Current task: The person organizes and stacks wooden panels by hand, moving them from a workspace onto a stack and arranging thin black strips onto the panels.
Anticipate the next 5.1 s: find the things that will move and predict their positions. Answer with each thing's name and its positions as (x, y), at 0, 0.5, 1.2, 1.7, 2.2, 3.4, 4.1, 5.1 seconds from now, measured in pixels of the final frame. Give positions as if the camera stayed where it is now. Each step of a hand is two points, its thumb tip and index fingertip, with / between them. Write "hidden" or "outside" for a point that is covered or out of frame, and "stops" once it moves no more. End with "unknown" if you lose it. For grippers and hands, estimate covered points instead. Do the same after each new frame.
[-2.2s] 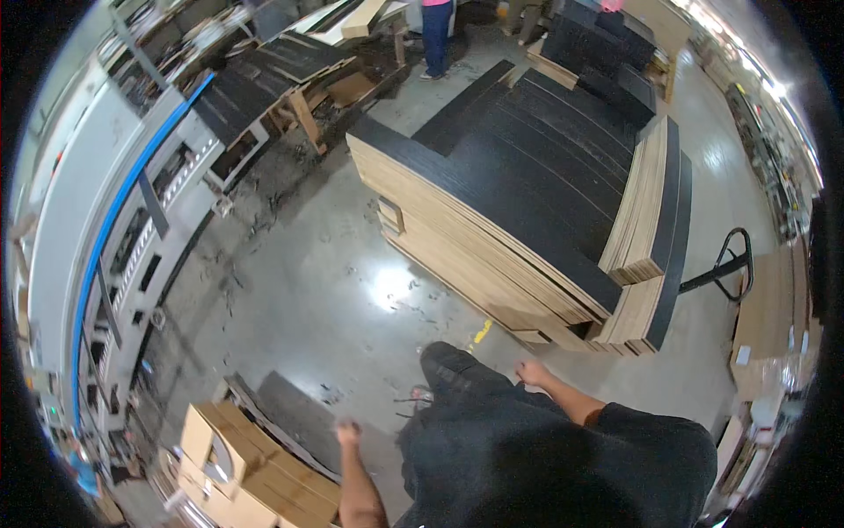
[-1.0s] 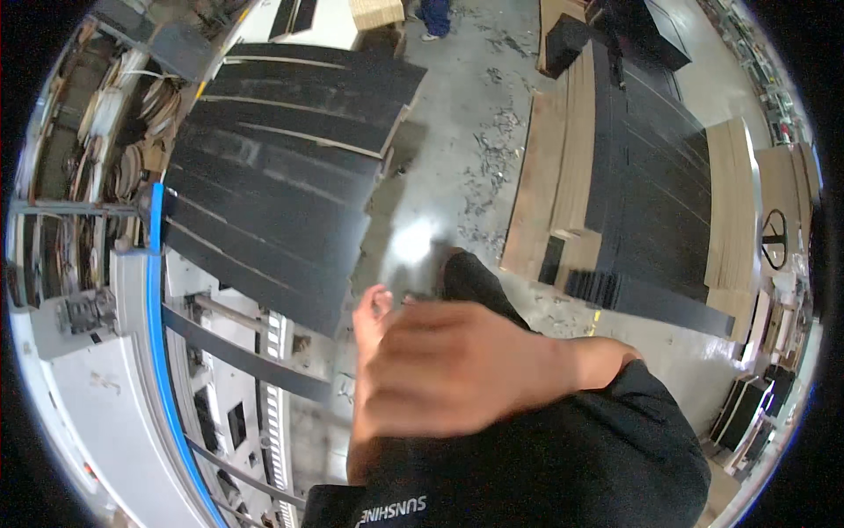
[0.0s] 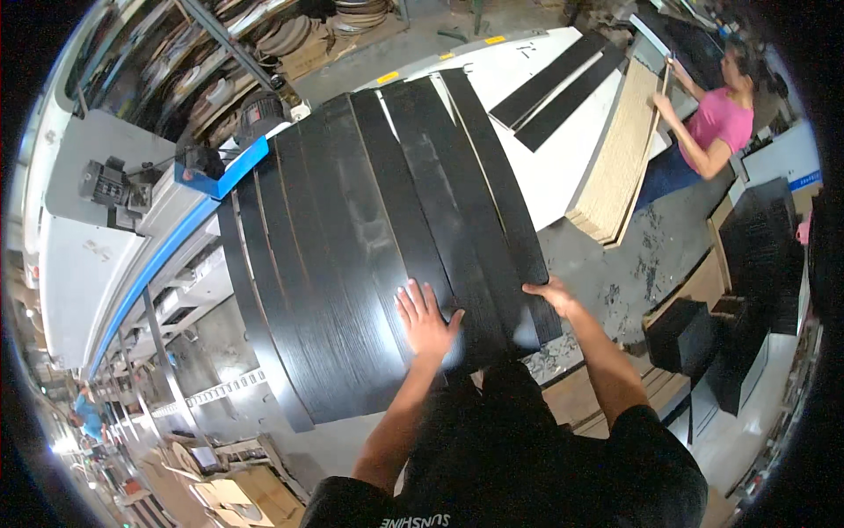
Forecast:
first bundle of black chipboard panels: (501, 191) (512, 173) (508, 167) (495, 172) (503, 175) (507, 172) (504, 149) (496, 137)
left hand: (461, 310)/(425, 282) (496, 256)/(458, 234) (513, 252)/(473, 236) (513, 263)/(469, 246) (530, 243)/(497, 230) (490, 268)/(440, 256) (505, 228)/(474, 221) (490, 224)/(446, 217)
right hand: (524, 284)/(523, 280) (540, 282)/(541, 274) (526, 271)/(523, 277) (529, 257)/(514, 269) (539, 239)/(528, 248) (522, 255)/(525, 249) (530, 252)/(553, 243) (522, 198)/(535, 177)

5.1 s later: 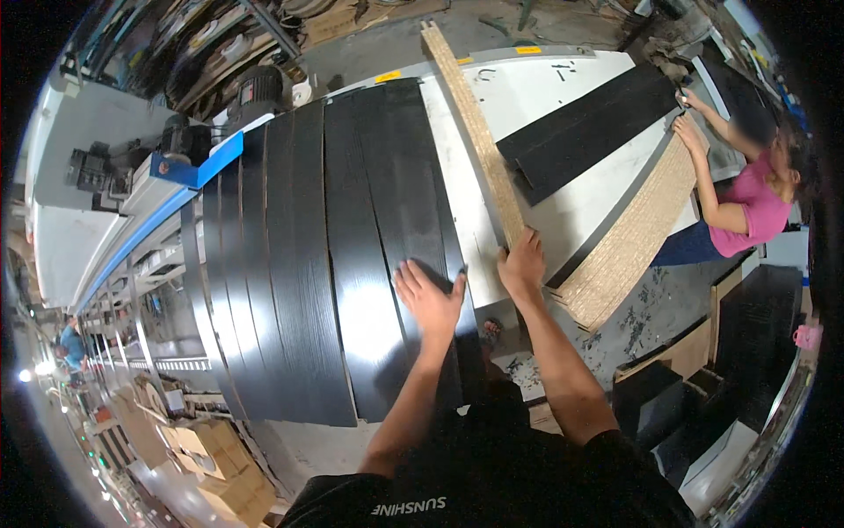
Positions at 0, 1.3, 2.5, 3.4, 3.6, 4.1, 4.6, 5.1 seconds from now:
second bundle of black chipboard panels: (442, 231) (455, 232) (447, 230) (470, 178) (478, 184) (489, 185) stops
third bundle of black chipboard panels: hidden hidden hidden (434, 199) (434, 199) (448, 221) (434, 236) (433, 236)
left hand: (457, 277)/(408, 261) (377, 337)/(329, 324) (472, 295)/(458, 296) (495, 241)/(470, 226) (471, 259)/(452, 236) (413, 318)/(371, 299) (423, 311)/(371, 298) (416, 315)/(370, 304)
right hand: (505, 249)/(526, 230) (463, 331)/(481, 324) (461, 356)/(477, 327) (505, 255)/(524, 241) (499, 266)/(529, 246) (454, 329)/(492, 311) (450, 327)/(472, 311) (448, 330)/(461, 318)

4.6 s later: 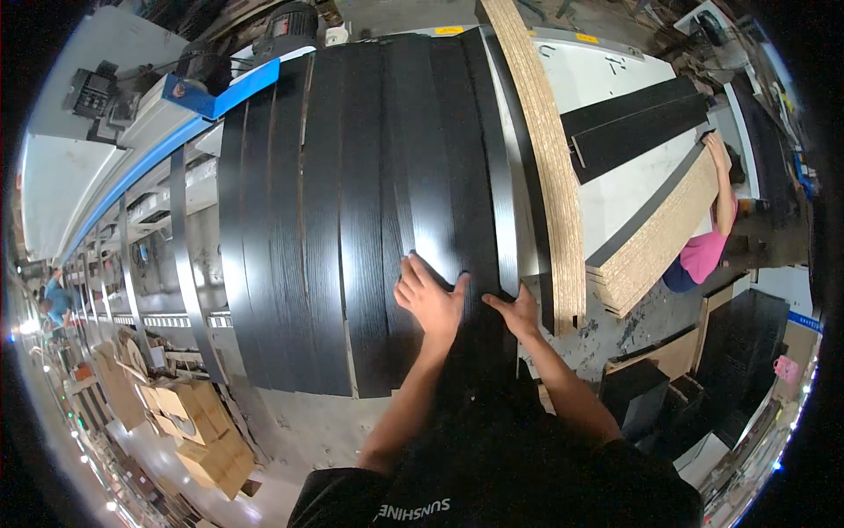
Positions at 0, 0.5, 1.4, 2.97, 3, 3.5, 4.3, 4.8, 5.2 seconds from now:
third bundle of black chipboard panels: (485, 198) (486, 198) (484, 192) (538, 156) stops
fourth bundle of black chipboard panels: hidden hidden hidden (481, 197) (483, 197) (482, 189) (489, 158) (488, 164) (521, 161)
left hand: (465, 276)/(412, 255) (458, 279)/(410, 261) (504, 328)/(487, 327) (416, 259)/(365, 249) (421, 261)/(370, 250) (499, 245)/(473, 240) (498, 201)/(483, 198) (494, 193)/(481, 193) (530, 186)/(514, 187)
right hand: (486, 296)/(506, 282) (488, 298)/(499, 287) (499, 310)/(494, 287) (482, 291)/(512, 278) (478, 291)/(513, 280) (471, 304)/(495, 286) (548, 229)/(577, 216) stops

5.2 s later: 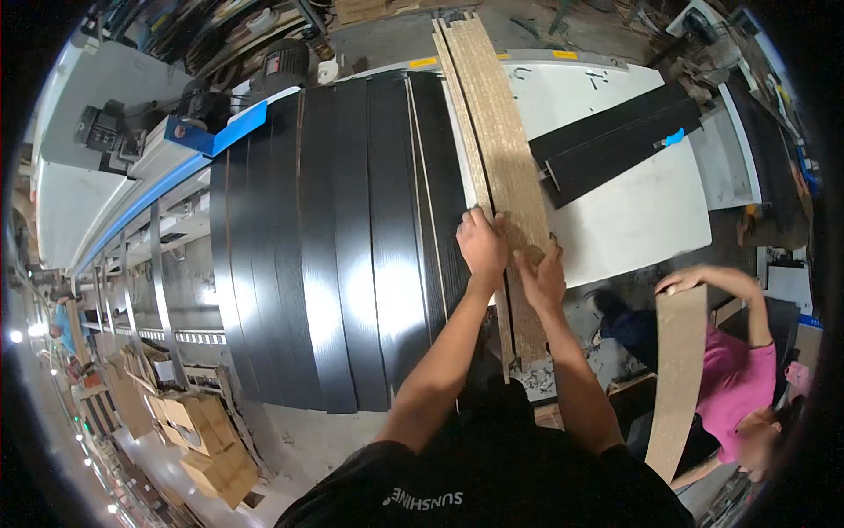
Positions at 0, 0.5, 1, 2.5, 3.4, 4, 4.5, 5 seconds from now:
first bundle of black chipboard panels: (530, 182) (531, 192) (532, 201) (532, 201) (532, 201) (532, 201) (538, 202) (508, 179)
second bundle of black chipboard panels: (517, 185) (516, 195) (518, 204) (518, 204) (518, 204) (518, 204) (523, 205) (513, 195)
third bundle of black chipboard panels: (505, 187) (503, 197) (505, 206) (505, 206) (505, 206) (505, 206) (509, 207) (499, 197)
fourth bundle of black chipboard panels: (484, 191) (491, 200) (492, 209) (492, 209) (492, 209) (492, 209) (496, 209) (483, 195)
fifth bundle of black chipboard panels: (442, 211) (442, 211) (426, 243) (429, 240) (439, 228) (443, 221) (479, 211) (465, 196)
left hand: (498, 216)/(482, 217) (353, 267)/(327, 257) (363, 299)/(314, 286) (374, 320)/(373, 336) (464, 262)/(432, 267) (461, 260)/(432, 262) (496, 255)/(468, 239) (388, 323)/(356, 310)
right hand: (514, 254)/(551, 236) (503, 281)/(537, 259) (439, 358)/(476, 333) (451, 328)/(460, 316) (473, 276)/(471, 281) (477, 295)/(512, 272) (513, 279)/(565, 256) (444, 389)/(451, 377)

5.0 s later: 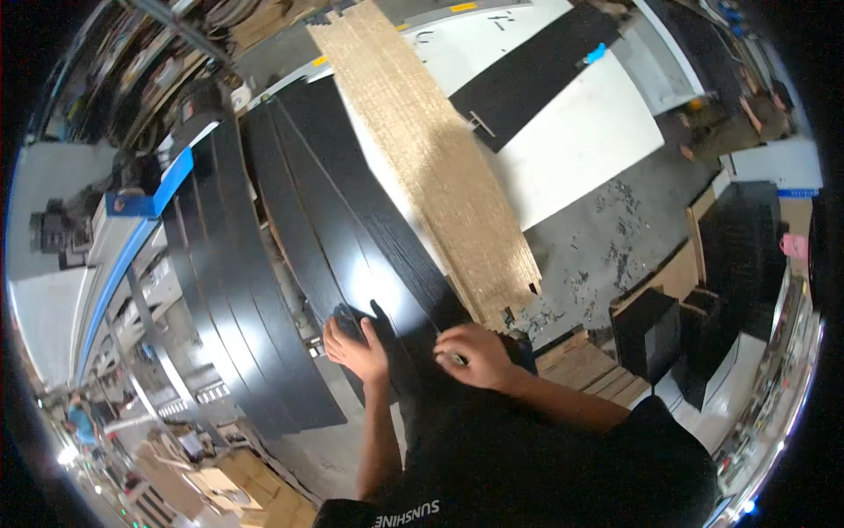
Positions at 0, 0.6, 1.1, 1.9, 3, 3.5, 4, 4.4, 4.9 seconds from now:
bunch of black panels with loose edge banding: (534, 75) (518, 60) (547, 63) (550, 61) (552, 80) (472, 236) (214, 451) (209, 488) (209, 523)
left hand: (365, 318)/(331, 316) (485, 81)/(430, 50) (497, 102)/(456, 89) (501, 88)/(471, 99) (542, 126)/(493, 124) (470, 349)/(417, 355) (342, 492)/(326, 506) (295, 494)/(278, 500) (269, 493)/(265, 501)
right hand: (440, 362)/(442, 348) (502, 102)/(507, 108) (510, 100)/(525, 113) (523, 98)/(518, 115) (566, 48)/(541, 56) (524, 138)/(470, 143) (227, 434)/(225, 411) (249, 500)/(248, 480) (147, 526)/(150, 508)

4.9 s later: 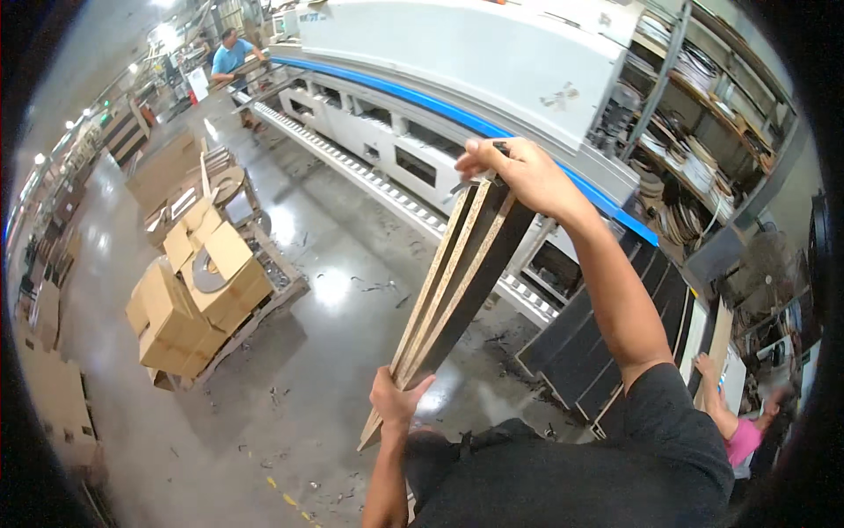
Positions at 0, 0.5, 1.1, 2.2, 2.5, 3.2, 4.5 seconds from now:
bunch of black panels with loose edge banding: (448, 290) (339, 284) (238, 247) (198, 268) (202, 253) (202, 240) (184, 232)
left hand: (434, 376)/(395, 369) (331, 364)/(300, 359) (269, 330)/(246, 338) (212, 324)/(197, 326) (212, 308)/(196, 308) (208, 304)/(190, 300) (196, 283)/(179, 290)
right hand: (476, 135)/(471, 163) (381, 108)/(396, 116) (222, 159)/(246, 162) (201, 189)/(210, 185) (209, 183)/(212, 180) (209, 176)/(220, 170) (186, 183)/(190, 171)

